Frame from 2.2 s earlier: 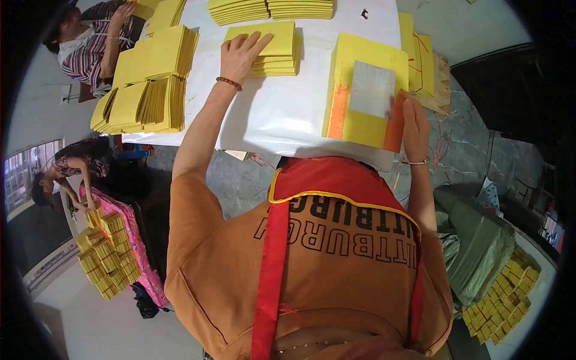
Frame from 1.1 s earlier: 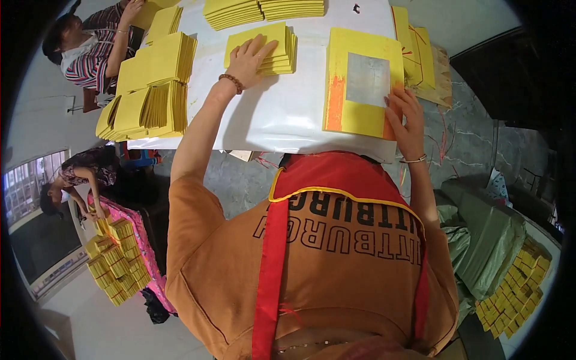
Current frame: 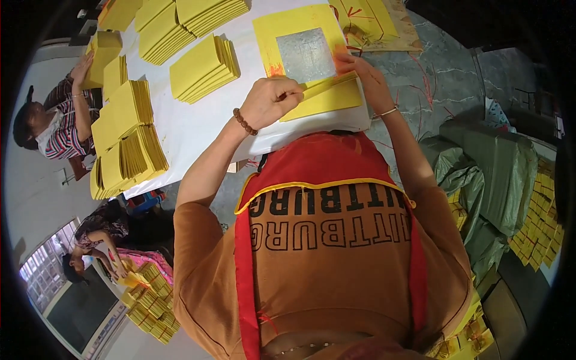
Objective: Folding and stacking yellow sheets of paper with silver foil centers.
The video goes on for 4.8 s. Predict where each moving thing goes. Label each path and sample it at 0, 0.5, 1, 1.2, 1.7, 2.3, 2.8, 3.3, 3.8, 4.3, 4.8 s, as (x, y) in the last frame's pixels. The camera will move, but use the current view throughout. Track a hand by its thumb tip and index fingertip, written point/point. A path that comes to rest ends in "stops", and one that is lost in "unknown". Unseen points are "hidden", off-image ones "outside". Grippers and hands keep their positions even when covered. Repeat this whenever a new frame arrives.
yellow paper sheet with silver foil: (303, 54) (303, 53) (303, 50) (305, 57) (302, 56) (301, 59) (301, 61) (299, 60) (300, 60) (297, 57) (179, 65)
left hand: (298, 97)/(296, 95) (296, 92)/(295, 95) (275, 86)/(287, 69) (270, 86)/(286, 72) (273, 68)/(272, 72) (276, 69)/(278, 72) (322, 73)/(324, 46) (322, 77)/(324, 50) (318, 88)/(318, 60) (310, 78)/(310, 55) (181, 80)/(184, 57)
right hand: (355, 63)/(339, 67) (358, 67)/(341, 66) (342, 72)/(341, 60) (343, 74)/(340, 66) (332, 62)/(339, 40) (330, 65)/(334, 45) (329, 65)/(331, 47) (325, 80)/(329, 51) (317, 97)/(326, 64) (331, 46)/(329, 34) (349, 62)/(348, 50)

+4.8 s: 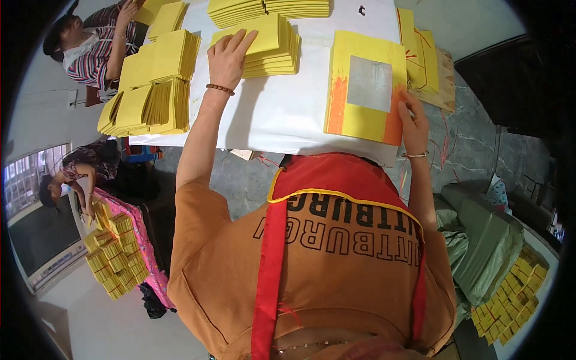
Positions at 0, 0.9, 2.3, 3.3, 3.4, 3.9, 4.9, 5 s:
yellow paper sheet with silver foil: (247, 36) (261, 45) (255, 38) stops
left hand: (241, 52)/(255, 31) (263, 74)/(278, 48) (360, 119)/(362, 112) (353, 110)/(356, 105) (352, 114)/(357, 106) (336, 105)/(349, 95) (342, 68)/(329, 70) (344, 68)/(327, 72)
right hand: (400, 104)/(402, 92) (393, 109)/(398, 94) (409, 105)/(395, 90) (387, 118)/(387, 102) (388, 118)/(388, 102) (388, 116)/(389, 105) (389, 95)/(412, 76) (391, 95)/(407, 76)

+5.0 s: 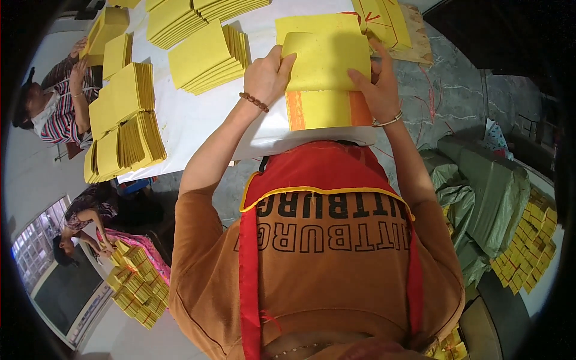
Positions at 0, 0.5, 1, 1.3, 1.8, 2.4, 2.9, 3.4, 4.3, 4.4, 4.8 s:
yellow paper sheet with silver foil: (326, 61) (323, 60) (325, 63) (323, 64) (322, 65) (320, 69) (203, 44) (202, 53) stops
left hand: (295, 56)/(279, 65) (295, 54)/(282, 61) (342, 76)/(345, 47) (342, 84)/(345, 52) (319, 63)/(319, 39) (326, 86)/(339, 65) (209, 52)/(218, 29) (203, 64)/(210, 46) (207, 80)/(208, 47) (213, 76)/(215, 45) (321, 130)/(330, 106)
right hand: (352, 72)/(367, 45) (350, 72)/(353, 57) (351, 71)/(354, 57) (349, 77)/(360, 54) (322, 103)/(333, 68) (355, 84)/(353, 63) (371, 79)/(369, 64) (367, 81)/(367, 70) (365, 82)/(367, 68) (364, 83)/(366, 69) (361, 80)/(360, 68)

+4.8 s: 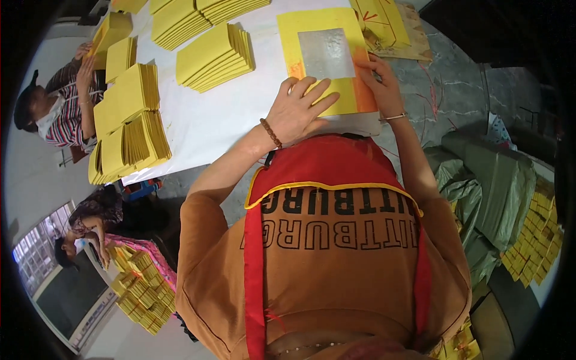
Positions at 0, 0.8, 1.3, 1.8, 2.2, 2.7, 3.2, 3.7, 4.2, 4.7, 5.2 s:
left hand: (326, 121)/(334, 96) (328, 115)/(331, 92) (318, 100)/(317, 80) (294, 83)/(291, 64) (290, 88)/(294, 67) (289, 86)/(292, 66) (290, 86)/(294, 67) (331, 115)/(333, 89) (333, 108)/(332, 100) (328, 95)/(326, 91) (325, 87)/(323, 84)
right hand: (363, 72)/(361, 60) (376, 64)/(358, 59) (373, 60)/(362, 48) (368, 60)/(364, 49) (362, 63)/(362, 52) (363, 59)/(363, 49) (362, 63)/(363, 51) (357, 69)/(359, 55) (357, 68)/(359, 53) (356, 67)/(354, 53) (358, 65)/(353, 54)

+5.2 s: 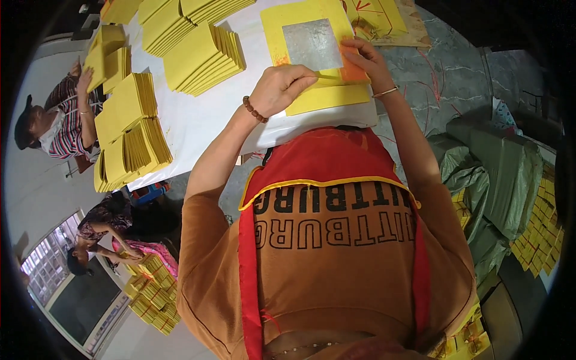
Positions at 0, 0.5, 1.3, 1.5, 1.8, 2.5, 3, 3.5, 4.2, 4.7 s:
yellow paper sheet with silver foil: (311, 46) (311, 46) (311, 46) (311, 46) (312, 46) (309, 43) (312, 57) stops
left hand: (313, 80)/(312, 77) (312, 81)/(312, 78) (309, 82)/(309, 81) (308, 82)/(309, 82) (307, 82)/(307, 82) (295, 103)/(303, 73) (275, 91)/(292, 75) (279, 64)/(277, 68) (280, 64)/(268, 52) (305, 49)/(294, 27)
right hand: (348, 55)/(342, 45) (348, 54)/(344, 43) (350, 50)/(343, 45) (351, 48)/(344, 43) (354, 46)/(343, 43) (354, 75)/(346, 64) (355, 78)/(343, 69) (341, 65)/(342, 54) (342, 62)/(341, 47) (342, 62)/(342, 48)

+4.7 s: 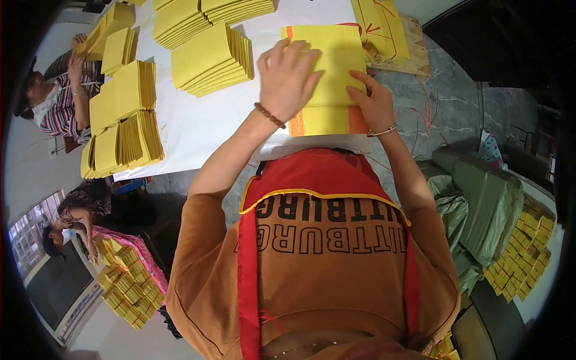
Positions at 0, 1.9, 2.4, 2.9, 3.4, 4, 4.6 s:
yellow paper sheet with silver foil: (322, 78) (322, 78) (305, 72) (204, 53) (220, 59) (228, 67) hidden
stack of folded yellow papers: (212, 60) (212, 60) (212, 60) (212, 60) (221, 63) (228, 68) (222, 83)
left hand: (319, 72)/(312, 49) (316, 110)/(326, 83) (301, 83)/(309, 62) (207, 64)/(211, 46) (208, 69)/(195, 65) (209, 75)/(211, 64) (213, 113)/(200, 73)
right hand: (349, 89)/(351, 75) (329, 90)/(342, 63) (365, 71)/(370, 47) (247, 50)/(257, 39) (241, 56)/(260, 45) (247, 68)/(270, 49) (228, 107)/(250, 55)

